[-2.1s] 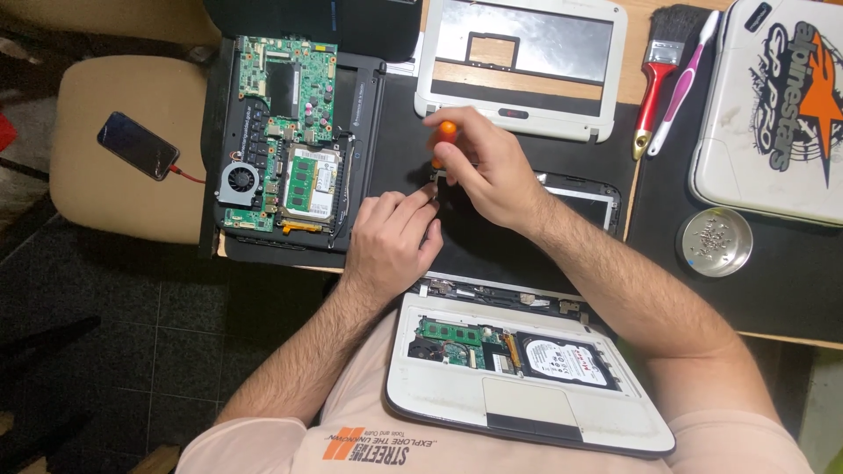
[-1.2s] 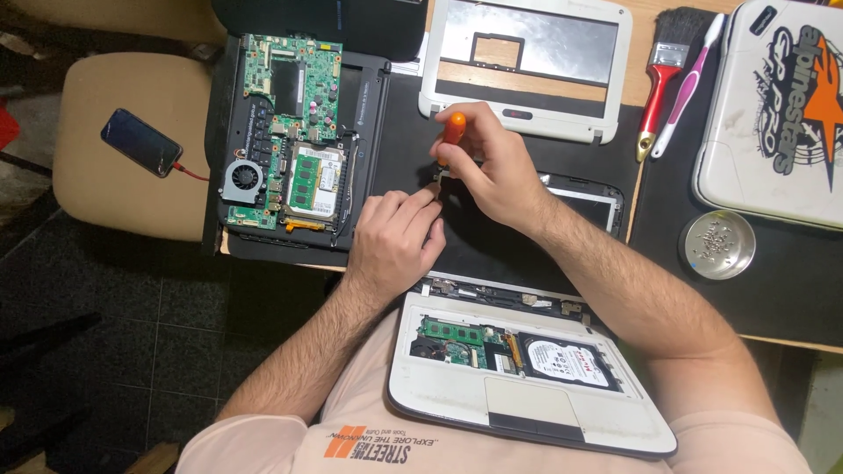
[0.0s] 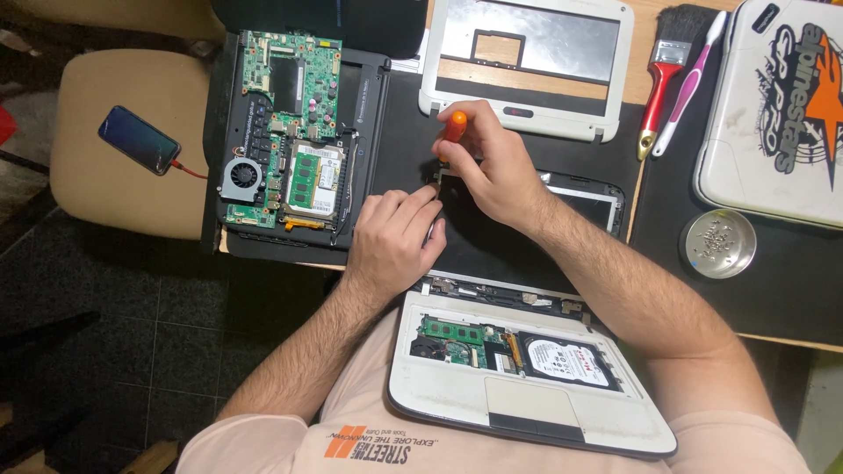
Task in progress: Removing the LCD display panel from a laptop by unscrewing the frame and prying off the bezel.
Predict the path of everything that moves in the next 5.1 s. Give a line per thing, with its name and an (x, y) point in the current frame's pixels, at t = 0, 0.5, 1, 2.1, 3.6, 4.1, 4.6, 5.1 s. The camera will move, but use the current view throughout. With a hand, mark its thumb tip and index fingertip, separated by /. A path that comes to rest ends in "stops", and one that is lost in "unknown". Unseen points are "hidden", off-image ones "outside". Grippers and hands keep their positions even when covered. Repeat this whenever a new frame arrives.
orange and red screwdriver: (450, 137) (449, 140) (444, 147) (438, 154) (449, 142) (448, 145) (445, 161) (438, 153)
right hand: (442, 144)/(441, 117) (441, 147)/(439, 121) (442, 154)/(427, 121) (447, 140)/(424, 145) (441, 147)/(436, 123) (440, 152)/(438, 130) (428, 166)/(440, 144) (442, 142)/(423, 141)

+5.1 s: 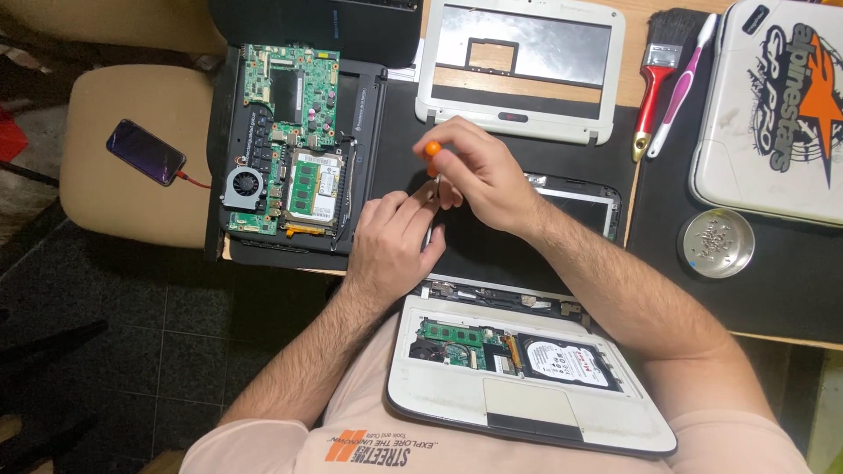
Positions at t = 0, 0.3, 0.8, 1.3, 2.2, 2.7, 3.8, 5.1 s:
orange and red screwdriver: (433, 161) (442, 158) (447, 146) (494, 137) (825, 240) (641, 207) (684, 211) (672, 278)
left hand: (444, 226)/(439, 206) (445, 225)/(439, 206) (443, 224)/(438, 206) (444, 226)/(439, 206) (433, 224)/(436, 220) (460, 209)/(455, 177) (454, 206)/(451, 169) (442, 289)/(432, 210)
right hand: (437, 149)/(419, 149) (430, 162)/(434, 143) (444, 145)/(437, 124) (502, 128)/(496, 106) (806, 227)/(768, 219) (614, 220)/(624, 205) (620, 238)/(660, 228) (614, 281)/(639, 282)

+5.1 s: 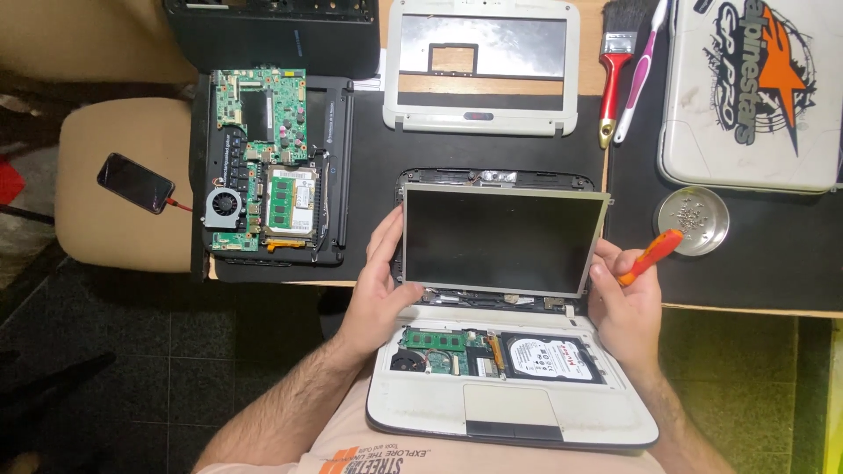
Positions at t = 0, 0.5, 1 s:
orange and red screwdriver: (648, 259) (685, 232) (681, 204)
white laptop with exposed internals: (498, 319) (501, 293) (501, 246)
LCD display panel: (501, 241) (511, 206) (517, 172)
left hand: (422, 289)/(407, 213) (416, 271)/(396, 173) (415, 239)/(395, 147)
right hand: (592, 268)/(617, 266) (624, 237)/(651, 240) (623, 205)/(645, 209)

